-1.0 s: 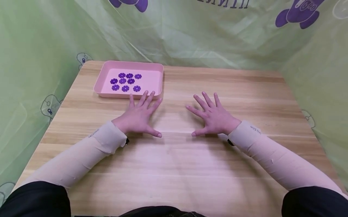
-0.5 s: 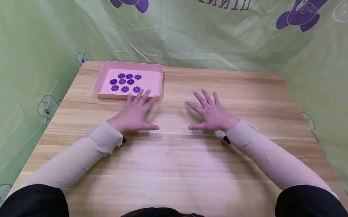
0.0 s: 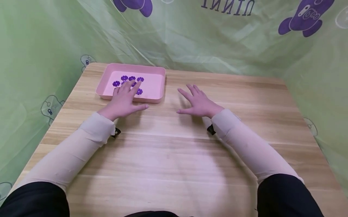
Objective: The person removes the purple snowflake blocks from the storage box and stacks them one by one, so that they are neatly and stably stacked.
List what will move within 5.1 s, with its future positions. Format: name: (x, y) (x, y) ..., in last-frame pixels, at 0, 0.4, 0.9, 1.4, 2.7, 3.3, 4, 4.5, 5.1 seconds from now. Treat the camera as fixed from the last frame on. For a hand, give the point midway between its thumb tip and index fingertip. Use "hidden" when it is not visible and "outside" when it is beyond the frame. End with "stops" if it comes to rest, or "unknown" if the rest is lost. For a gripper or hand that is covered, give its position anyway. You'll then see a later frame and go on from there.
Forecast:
pink plastic tray: (132, 83) (132, 83) (132, 83) (131, 83) (159, 100) (164, 106) (167, 109) stops
purple snowflake block: (139, 92) (139, 92) (139, 92) (139, 92) (165, 108) (169, 115) (173, 118) stops
purple snowflake block: (140, 80) (140, 80) (140, 80) (140, 80) (165, 94) (169, 100) (172, 102) stops
purple snowflake block: (133, 84) (133, 84) (133, 84) (133, 84) (158, 100) (162, 105) (165, 108) stops
left hand: (143, 93) (125, 79) (100, 76) (97, 82) (125, 99) (135, 105) (137, 111) stops
right hand: (178, 99) (174, 88) (167, 84) (163, 85) (192, 102) (199, 110) (202, 112) (203, 112) (195, 107)

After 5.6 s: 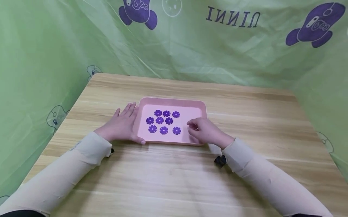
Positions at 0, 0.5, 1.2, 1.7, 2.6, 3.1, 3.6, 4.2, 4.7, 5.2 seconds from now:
purple snowflake block: (177, 131) (177, 131) (176, 132) (176, 131) (179, 131) (182, 128) (193, 117) (214, 113) (225, 119) (228, 121)
right hand: (188, 128) (177, 128) (174, 130) (174, 133) (178, 130) (184, 126) (197, 116) (219, 112) (229, 119) (233, 120)

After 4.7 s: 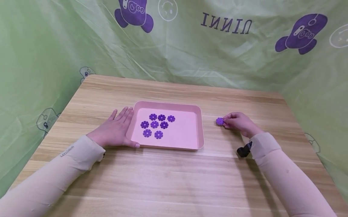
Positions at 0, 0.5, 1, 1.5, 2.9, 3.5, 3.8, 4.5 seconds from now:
right hand: (224, 121) (227, 122) (227, 122) (226, 123) (223, 119) (197, 108) (185, 108) (175, 116)

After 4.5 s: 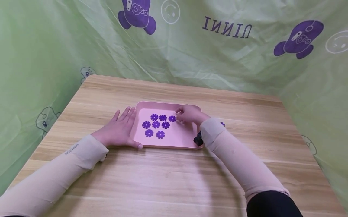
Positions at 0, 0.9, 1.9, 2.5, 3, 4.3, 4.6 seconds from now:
purple snowflake block: (172, 119) (173, 119) (177, 116) (187, 112) (200, 113) (223, 121) (224, 121)
right hand: (176, 117) (173, 122) (179, 115) (190, 111) (203, 111) (226, 120) (227, 121)

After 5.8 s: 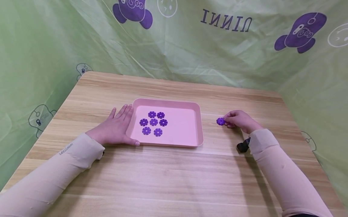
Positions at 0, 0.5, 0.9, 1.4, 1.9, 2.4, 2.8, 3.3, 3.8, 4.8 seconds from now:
right hand: (225, 120) (224, 120) (225, 120) (218, 110) (191, 105) (169, 116) (165, 120) (163, 124) (164, 124) (168, 119)

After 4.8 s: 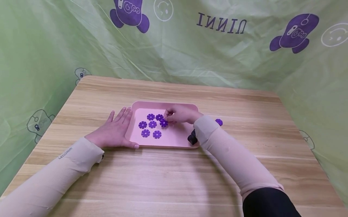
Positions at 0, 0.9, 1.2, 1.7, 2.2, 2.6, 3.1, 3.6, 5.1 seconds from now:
purple snowflake block: (164, 123) (178, 117) (183, 116) (192, 113) (202, 111) (211, 112) (220, 118) (221, 121) (218, 122)
right hand: (166, 121) (180, 115) (185, 114) (195, 112) (205, 109) (214, 112) (223, 117) (226, 119) (219, 121)

